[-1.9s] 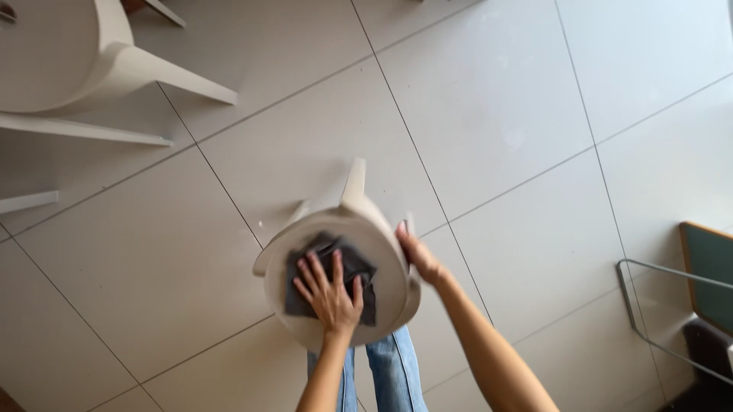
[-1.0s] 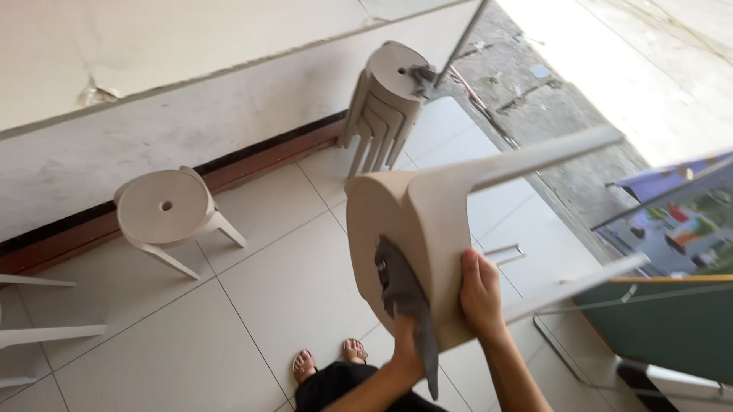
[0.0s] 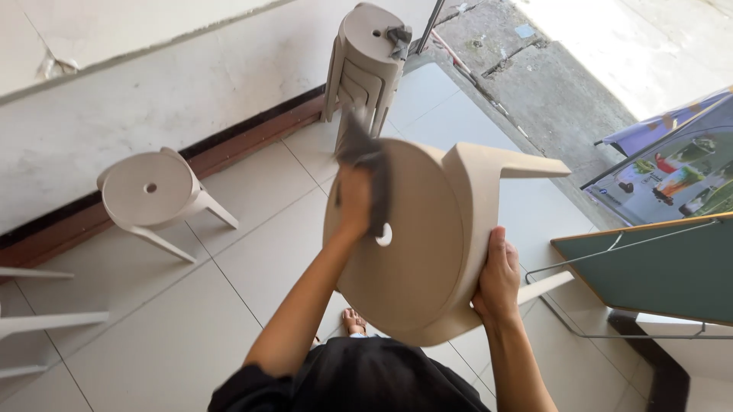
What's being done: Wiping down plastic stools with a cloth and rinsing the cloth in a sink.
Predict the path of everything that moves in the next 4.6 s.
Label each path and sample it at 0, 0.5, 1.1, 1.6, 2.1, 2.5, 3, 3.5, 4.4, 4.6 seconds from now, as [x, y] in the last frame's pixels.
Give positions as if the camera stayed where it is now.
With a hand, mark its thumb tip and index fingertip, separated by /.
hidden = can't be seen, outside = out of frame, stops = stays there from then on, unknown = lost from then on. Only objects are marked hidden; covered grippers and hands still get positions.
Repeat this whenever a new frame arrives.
beige plastic stool: [441, 240] [465, 228] [466, 241] [433, 250] [403, 274] [425, 244] [414, 243] [439, 248] [440, 257] [434, 249]
dark gray cloth: [364, 166] [448, 228] [420, 282] [452, 190] [406, 210] [427, 231] [400, 238] [357, 250] [388, 285] [382, 280]
left hand: [403, 209]/[408, 193] [464, 253]/[464, 222] [430, 303]/[424, 275] [481, 183]/[459, 152] [414, 188]/[404, 192] [427, 192]/[415, 213] [398, 253]/[399, 222] [366, 243]/[373, 237] [391, 234]/[377, 269] [385, 220]/[376, 252]
right hand: [502, 229]/[469, 236] [518, 222]/[485, 227] [512, 237]/[480, 239] [469, 242]/[452, 240] [429, 269]/[409, 271] [470, 234]/[456, 262] [460, 231]/[445, 263] [479, 246]/[481, 281] [557, 219]/[537, 223] [515, 263]/[509, 250]

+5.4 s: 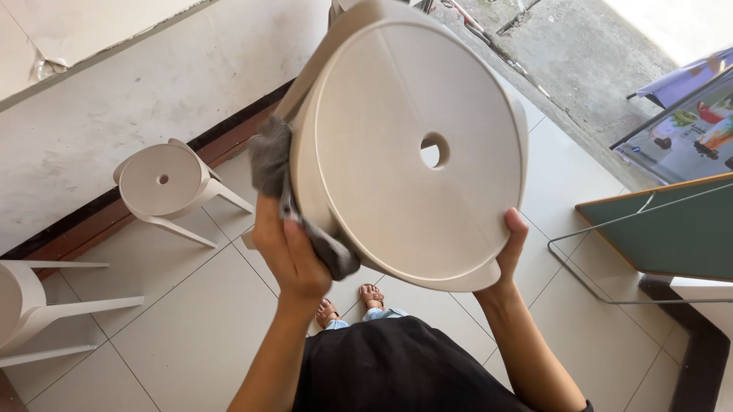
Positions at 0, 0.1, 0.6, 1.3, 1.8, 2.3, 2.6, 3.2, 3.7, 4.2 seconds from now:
beige plastic stool: [401, 154] [407, 146] [419, 83] [418, 93] [428, 165] [420, 187] [407, 179] [438, 37] outside outside
dark gray cloth: [292, 200] [281, 203] [375, 175] [448, 188] [374, 203] [390, 209] [386, 191] [426, 49] outside outside
left hand: [290, 212]/[291, 171] [282, 228]/[272, 176] [323, 164]/[316, 140] [465, 204]/[466, 175] [393, 213]/[390, 200] [408, 228]/[401, 229] [406, 215]/[397, 212] [441, 58]/[435, 60] outside outside
right hand: [514, 211]/[472, 192] [528, 214]/[479, 189] [491, 120]/[483, 96] [465, 142]/[471, 114] [424, 176]/[415, 147] [403, 218]/[410, 179] [399, 196]/[409, 180] [420, 40]/[435, 52] outside outside

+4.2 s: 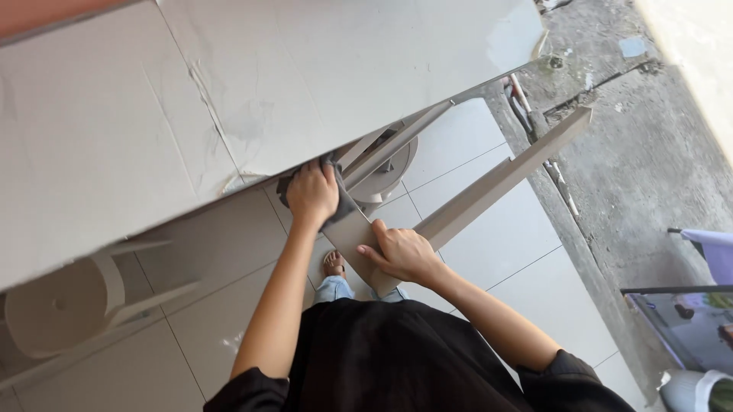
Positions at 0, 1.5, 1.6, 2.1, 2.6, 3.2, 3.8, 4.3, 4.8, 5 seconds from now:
beige plastic stool: [384, 217] [432, 235] [442, 229] [510, 248] [548, 256] [535, 292] [595, 256] [601, 229] [609, 282] [585, 275]
dark gray cloth: [321, 192] [410, 230] [436, 238] [443, 234] [560, 245] [521, 105] [691, 161] [684, 127] [490, 136] [423, 197]
left hand: [325, 164]/[315, 164] [408, 201]/[403, 222] [431, 211]/[427, 234] [429, 211]/[436, 223] [561, 262]/[575, 228] [535, 118]/[518, 117] [721, 173]/[697, 175] [694, 113]/[683, 132] [475, 119]/[478, 93] [442, 201]/[420, 151]
right hand: [358, 249]/[383, 237] [445, 279]/[450, 264] [462, 266]/[460, 249] [548, 255]/[540, 273] [551, 276]/[549, 274] [545, 320]/[558, 342] [546, 312]/[545, 300] [539, 270]/[542, 256] [606, 302]/[597, 279] [570, 291]/[560, 277]

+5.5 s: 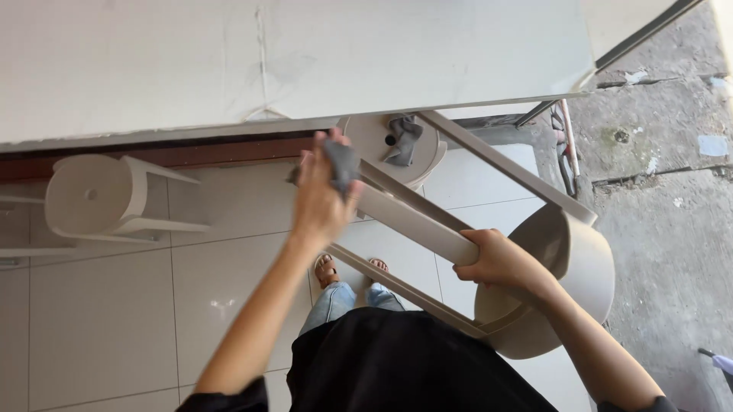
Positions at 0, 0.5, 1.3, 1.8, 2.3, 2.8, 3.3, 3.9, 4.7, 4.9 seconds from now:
beige plastic stool: [487, 252] [471, 250] [477, 270] [449, 279] [297, 320] [245, 318] [236, 309] [320, 328] [317, 372] [320, 362]
dark gray cloth: [338, 166] [403, 230] [333, 222] [322, 238] [202, 296] [130, 309] [210, 321] [286, 370] [218, 371] [305, 389]
left hand: [384, 188]/[371, 149] [412, 237]/[399, 186] [364, 226]/[359, 187] [378, 244]/[351, 237] [253, 283]/[228, 302] [180, 294]/[160, 316] [177, 317]/[197, 290] [286, 378]/[285, 362] [253, 405]/[251, 371] outside/[317, 373]
right hand: [457, 270]/[454, 255] [439, 272]/[435, 248] [437, 294]/[436, 273] [429, 296]/[429, 270] [405, 352]/[441, 330] [312, 350]/[322, 315] [283, 348]/[289, 317] [365, 318]/[380, 288] [341, 401]/[371, 394] [343, 392]/[370, 388]

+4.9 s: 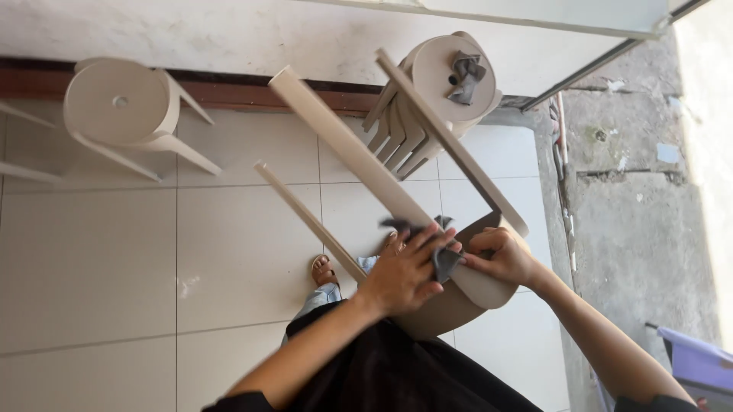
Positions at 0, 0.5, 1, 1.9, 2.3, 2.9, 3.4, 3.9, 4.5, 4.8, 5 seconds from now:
beige plastic stool: [429, 240] [445, 233] [474, 247] [435, 256] [443, 251] [456, 242] [476, 251] [468, 236] [462, 233] [444, 212] [441, 210]
dark gray cloth: [435, 250] [401, 180] [339, 146] [365, 230] [370, 245] [296, 163] [347, 176] [359, 232] [219, 204] [354, 132] [384, 190]
left hand: [440, 273]/[449, 234] [393, 181]/[409, 166] [364, 156]/[368, 151] [392, 238]/[379, 239] [411, 277]/[410, 233] [361, 196]/[361, 158] [370, 196]/[358, 169] [412, 223]/[387, 238] [186, 201]/[206, 170] [296, 139]/[335, 141] [311, 148]/[370, 164]
right hand: [459, 262]/[480, 262] [468, 258]/[492, 259] [479, 270]/[509, 269] [431, 275]/[427, 254] [430, 275]/[423, 246] [435, 257]/[433, 226] [443, 257]/[440, 228] [438, 261]/[429, 232] [501, 234]/[506, 196] [503, 232]/[514, 203] [507, 225]/[522, 203]

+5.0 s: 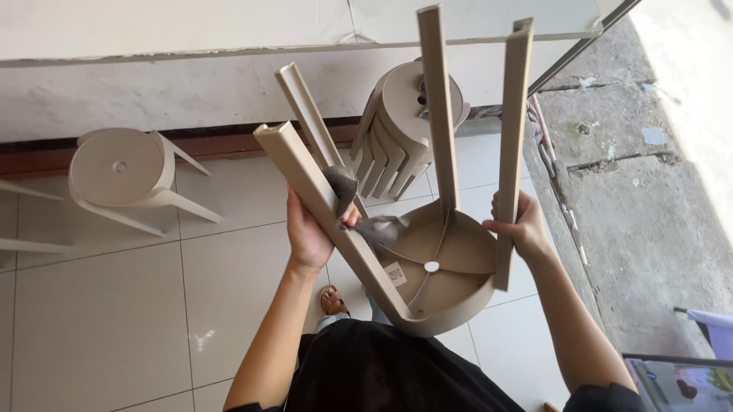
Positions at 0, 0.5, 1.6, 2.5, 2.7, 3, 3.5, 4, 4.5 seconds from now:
beige plastic stool: [418, 217] [340, 226] [386, 246] [416, 231] [402, 229] [414, 233] [416, 236] [429, 242] [426, 237]
dark gray cloth: [357, 206] [378, 172] [314, 234] [390, 266] [367, 264] [261, 281] [246, 290] [278, 246] [305, 251]
left hand: [285, 179]/[340, 184] [312, 152]/[365, 149] [324, 247]/[338, 231] [401, 296]/[374, 257] [373, 288]/[351, 260] [280, 292]/[252, 274] [248, 254]/[227, 285] [284, 260]/[280, 235] [355, 251]/[348, 264]
right hand: [487, 224]/[497, 201] [375, 290]/[389, 246] [393, 255]/[395, 236] [413, 275]/[415, 255] [410, 272]/[414, 252] [430, 254]/[432, 237] [434, 261]/[435, 242] [438, 268]/[440, 245] [420, 275]/[426, 252]

